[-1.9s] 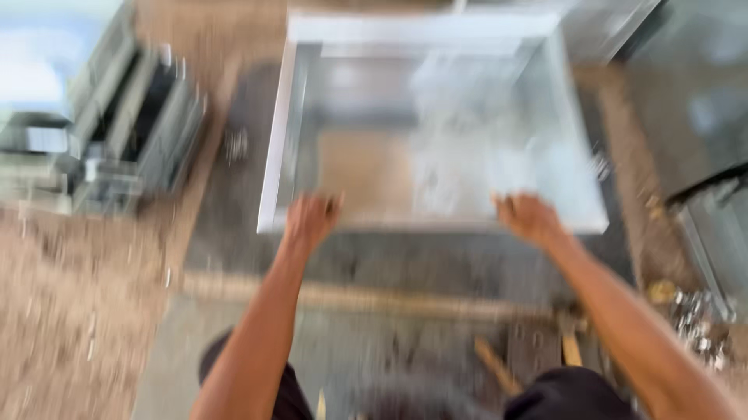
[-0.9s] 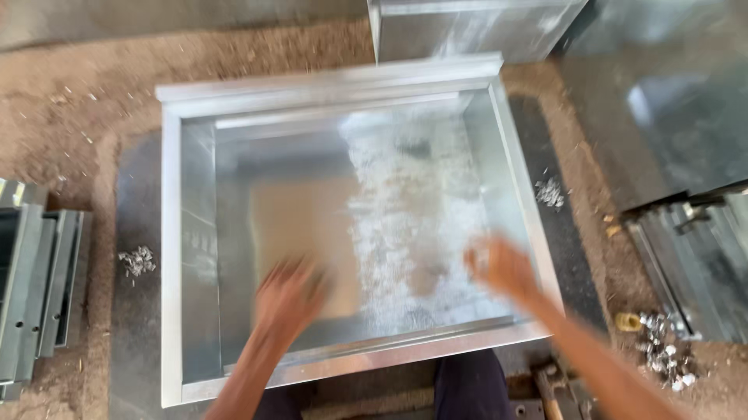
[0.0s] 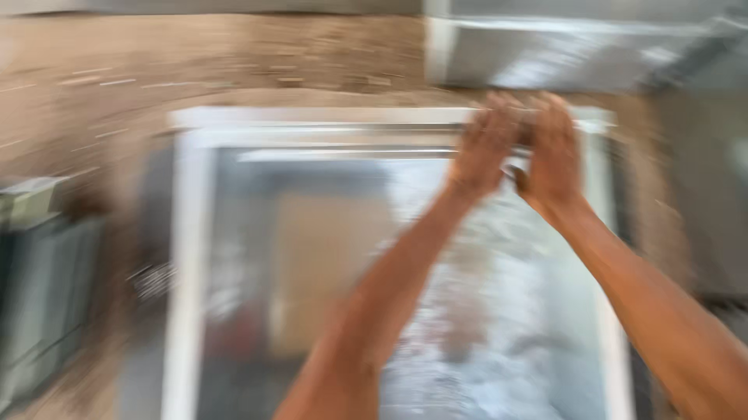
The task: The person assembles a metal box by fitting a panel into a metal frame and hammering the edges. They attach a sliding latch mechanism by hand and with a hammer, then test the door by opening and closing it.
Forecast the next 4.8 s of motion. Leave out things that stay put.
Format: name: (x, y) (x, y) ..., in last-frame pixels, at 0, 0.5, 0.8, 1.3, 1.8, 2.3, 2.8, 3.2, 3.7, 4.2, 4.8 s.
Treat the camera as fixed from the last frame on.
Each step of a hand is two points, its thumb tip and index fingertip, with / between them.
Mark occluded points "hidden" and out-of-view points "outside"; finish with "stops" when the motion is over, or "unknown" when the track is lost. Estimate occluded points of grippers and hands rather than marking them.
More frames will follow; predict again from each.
plain metal door panel: hidden outside outside outside (275, 386) (367, 292) (309, 294) (298, 288) (308, 301) stops
left hand: (509, 158)/(521, 105) outside outside outside outside/(142, 403) (297, 287)/(290, 293) (203, 381)/(186, 338) (205, 376)/(187, 342) (193, 397)/(197, 377) outside/(205, 419) (192, 359)/(185, 370)
right hand: (508, 168)/(538, 106) outside/(428, 413) outside/(204, 379) outside outside (454, 348)/(460, 362) (398, 355)/(411, 335) (383, 352)/(396, 359) outside outside outside

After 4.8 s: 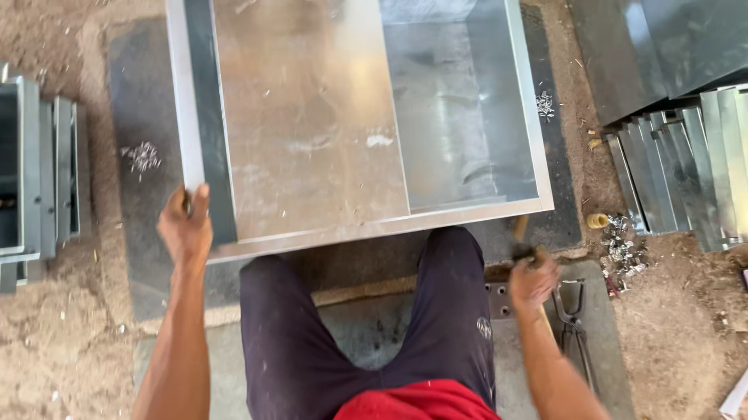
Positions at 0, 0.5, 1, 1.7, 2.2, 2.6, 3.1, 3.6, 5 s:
plain metal door panel: (306, 105) (306, 105) (306, 105) (306, 105) (306, 105) (306, 105) (306, 105) (287, 115) (331, 108)
small hammer with thin wooden handle: (526, 251) (551, 143) (463, 164) (243, 217) (398, 105) (393, 135) (500, 272) hidden hidden
left hand: (205, 185)/(199, 203) (181, 199)/(177, 225) (193, 187)/(195, 213) (196, 178)/(203, 174) (206, 190)/(186, 164) (216, 206)/(188, 179) (199, 181)/(201, 198) (193, 181)/(201, 196) (199, 179)/(204, 177)
right hand: (521, 252)/(540, 247) (520, 163)/(523, 180) (593, 160)/(592, 150) (306, 217)/(293, 201) (388, 155)/(406, 151) (410, 181)/(418, 184) (499, 269)/(512, 249) (367, 121)/(363, 122) (255, 232)/(260, 231)

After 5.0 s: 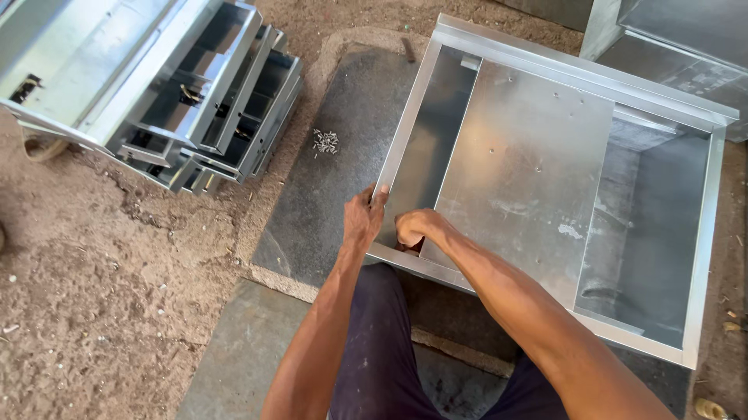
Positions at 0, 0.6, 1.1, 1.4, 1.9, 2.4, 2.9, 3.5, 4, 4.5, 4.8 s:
plain metal door panel: (522, 181) (484, 175) (491, 169) stops
small hammer with thin wooden handle: hidden hidden hidden hidden outside (657, 363) (476, 4) (595, 117) (613, 181) (619, 195) (617, 211)
left hand: (384, 187)/(380, 186) (387, 202)/(376, 176) (385, 198)/(373, 172) (382, 194)/(374, 187) (528, 272)/(496, 223) (428, 139)/(420, 127) (420, 126)/(412, 107) (420, 133)/(410, 113) (415, 135)/(406, 110) (400, 176)/(389, 149) (396, 172)/(385, 149)
right hand: (401, 249)/(404, 249) (539, 218)/(536, 229) (522, 218)/(514, 241) (511, 243)/(521, 243) (596, 393)/(604, 394) (611, 359)/(616, 343) (488, 29)/(477, 21) (565, 159)/(581, 168) (548, 212)/(557, 218) (570, 215)/(569, 214) (586, 213)/(578, 201)

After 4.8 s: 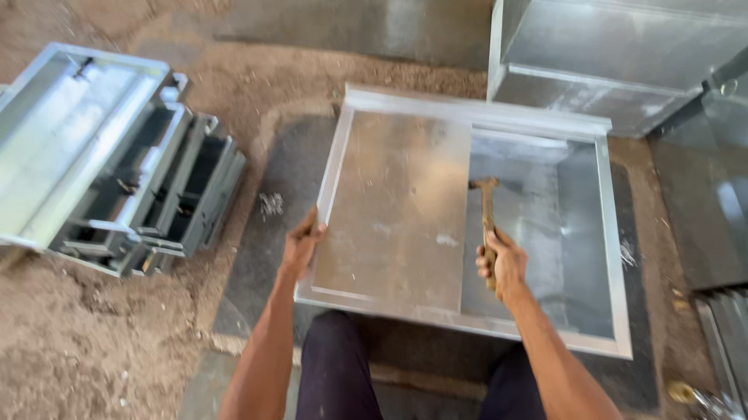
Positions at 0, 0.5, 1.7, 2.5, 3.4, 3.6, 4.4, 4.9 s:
metal door panel with sliding latch: hidden hidden outside (452, 401) (451, 398) (454, 391) outside outside
small hammer with thin wooden handle: (489, 228) outside outside stops
left hand: (325, 224)/(314, 205) (471, 318)/(469, 296) outside (458, 362)/(422, 301) (398, 311)/(351, 302) (399, 295)/(382, 285) outside outside/(504, 407)
right hand: (492, 231)/(488, 222) outside unknown

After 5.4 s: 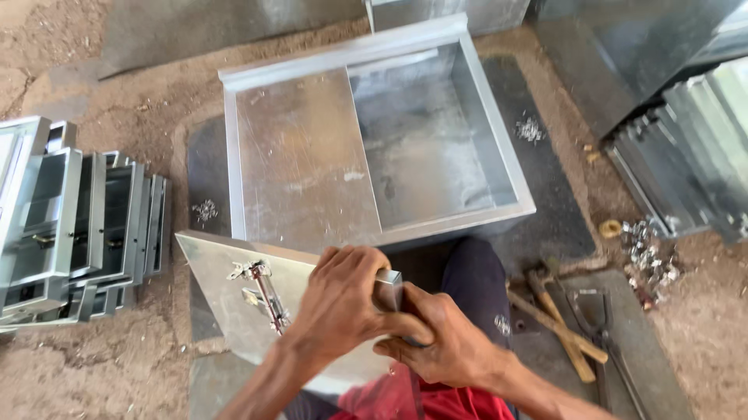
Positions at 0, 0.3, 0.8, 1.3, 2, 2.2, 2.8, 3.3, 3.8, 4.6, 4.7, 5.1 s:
metal door panel with sliding latch: (298, 321) (337, 303) (394, 182) (422, 140) (425, 136) (423, 137) (408, 132) (400, 140) (419, 138) (424, 133) stops
small hammer with thin wooden handle: (556, 328) (556, 328) (556, 328) (556, 328) (556, 328) (543, 318) (590, 278) (543, 171) (565, 155) (519, 348) stops
large hammer with thick wooden handle: (563, 330) (563, 330) (563, 330) (563, 330) (563, 330) (563, 330) (563, 330) (563, 330) (563, 330) (563, 330) (547, 313) (561, 336)
left hand: (414, 336)/(375, 266) (284, 301)/(268, 227) (322, 174)/(299, 174) (380, 156)/(359, 164) (387, 157)/(359, 152) (386, 159)/(363, 167) (372, 154)/(367, 161) (367, 164)/(337, 152) (387, 163)/(362, 156) (386, 165)/(363, 148) (386, 187)/(365, 166) (392, 243)/(381, 208)
right hand: (388, 349)/(392, 311) (460, 283)/(448, 251) (457, 227)/(476, 199) (489, 156)/(494, 155) (553, 224)/(557, 220) (556, 312)/(566, 301) (594, 302)/(604, 278) (559, 172)/(548, 170) (584, 164)/(571, 152) (537, 325)/(561, 311) (534, 325)/(554, 312) (549, 324)/(568, 308)

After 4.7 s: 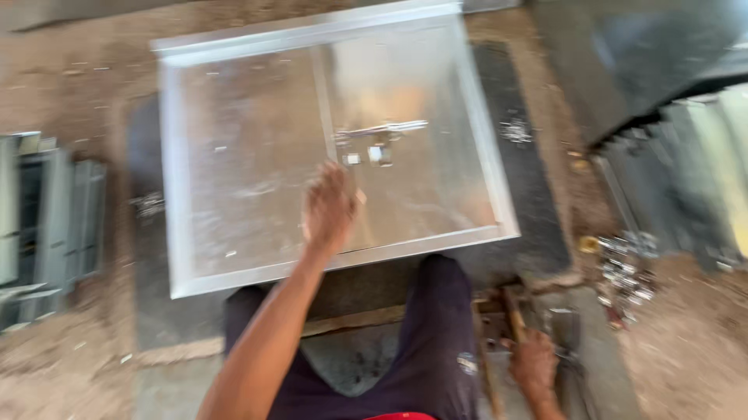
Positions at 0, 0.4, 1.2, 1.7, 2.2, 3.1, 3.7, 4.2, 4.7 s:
metal door panel with sliding latch: (403, 134) (403, 134) (403, 134) (404, 141) (395, 138) (309, 164) (402, 139) (404, 145) (402, 138)
large hammer with thick wooden handle: (518, 327) (529, 360) (473, 321) (521, 336) (514, 338) stops
left hand: (358, 194)/(335, 167) (361, 258)/(351, 219) (363, 267)/(350, 241) (363, 147)/(354, 164) (348, 148)/(337, 158) (262, 202)/(233, 206) (357, 161)/(328, 154) (363, 164)/(348, 167) (360, 185)/(341, 167)
right hand: (504, 339)/(525, 325) (520, 348)/(540, 331) (458, 311)/(472, 284) (510, 344)/(526, 321) (522, 281)/(528, 271) (429, 50)/(415, 52) (476, 149)/(493, 136) (483, 149)/(489, 142) (512, 317)/(517, 309)

